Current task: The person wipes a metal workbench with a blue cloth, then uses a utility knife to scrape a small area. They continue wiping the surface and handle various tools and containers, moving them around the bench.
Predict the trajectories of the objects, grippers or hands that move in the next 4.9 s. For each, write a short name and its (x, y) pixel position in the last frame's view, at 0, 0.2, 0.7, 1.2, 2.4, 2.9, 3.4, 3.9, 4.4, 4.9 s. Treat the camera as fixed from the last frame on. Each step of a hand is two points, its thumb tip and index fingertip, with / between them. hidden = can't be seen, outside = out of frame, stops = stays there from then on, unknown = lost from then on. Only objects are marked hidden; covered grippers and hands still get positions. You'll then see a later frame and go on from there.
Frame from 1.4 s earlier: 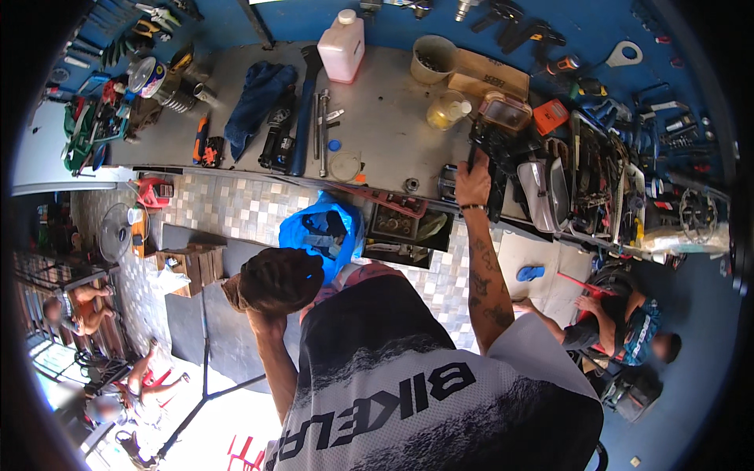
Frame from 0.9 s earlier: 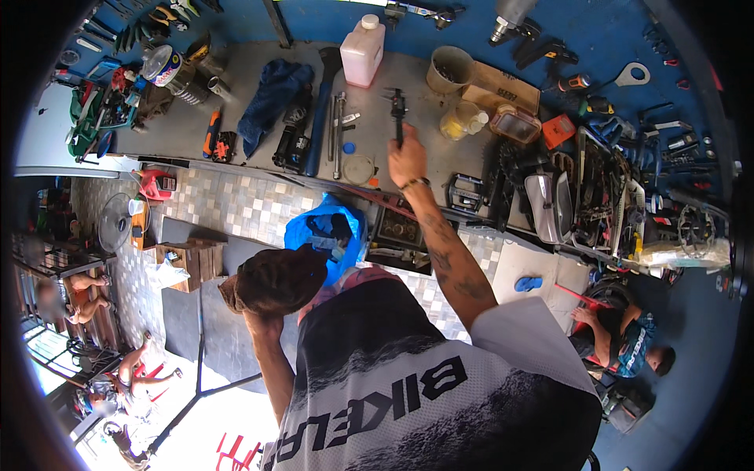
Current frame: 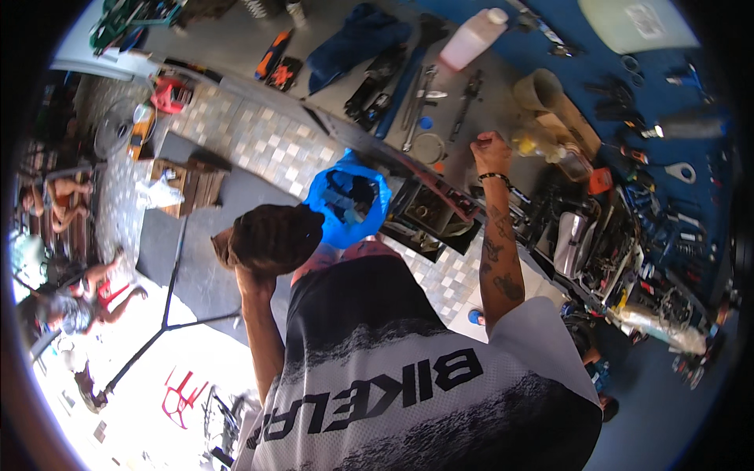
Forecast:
dark brown rag bundle: (271, 239) (267, 244) (266, 246) (268, 249) (240, 245) (233, 248) (236, 254) (235, 252) (233, 258) (231, 257)
dark blue cloth: (357, 41) (357, 41) (357, 41) (357, 41) (417, 11) (382, 65) stops
left hand: (238, 245)/(253, 228) (236, 249)/(251, 231) (235, 253)/(249, 235) (241, 257)/(254, 237) (214, 253)/(224, 237) (211, 255)/(223, 237) (215, 262)/(226, 244) (216, 259)/(226, 242) (214, 268)/(223, 250) (212, 268)/(220, 251)
right hand: (471, 143)/(476, 137) (407, 176)/(408, 167) (482, 103)/(486, 97) (465, 105)/(468, 102) (440, 21)/(450, 3) (313, 88)/(308, 82) (325, 99)/(314, 94) (323, 98)/(318, 93) (328, 89)/(324, 83) (307, 61)/(306, 54)

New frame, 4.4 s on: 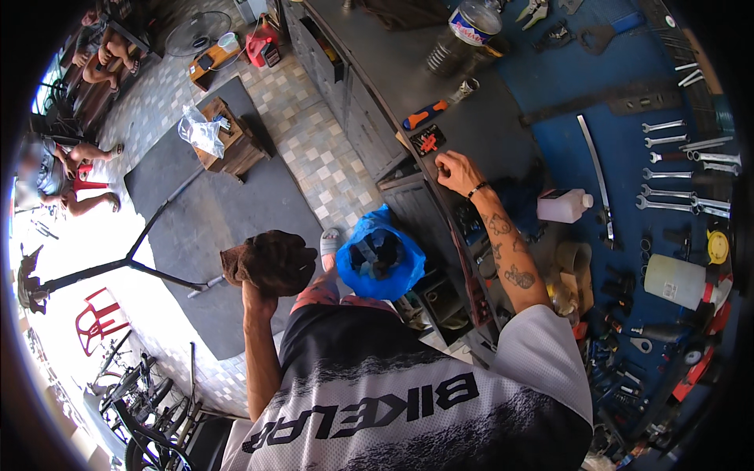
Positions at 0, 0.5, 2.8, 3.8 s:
dark brown rag bundle: (272, 263) (271, 261) (309, 279) (315, 196)
left hand: (249, 261)/(263, 248) (246, 259)/(261, 247) (292, 267)/(291, 246) (298, 221)/(316, 171)
right hand: (441, 172)/(443, 166) (441, 137)/(445, 131) (308, 280)/(290, 269) (339, 187)/(315, 173)

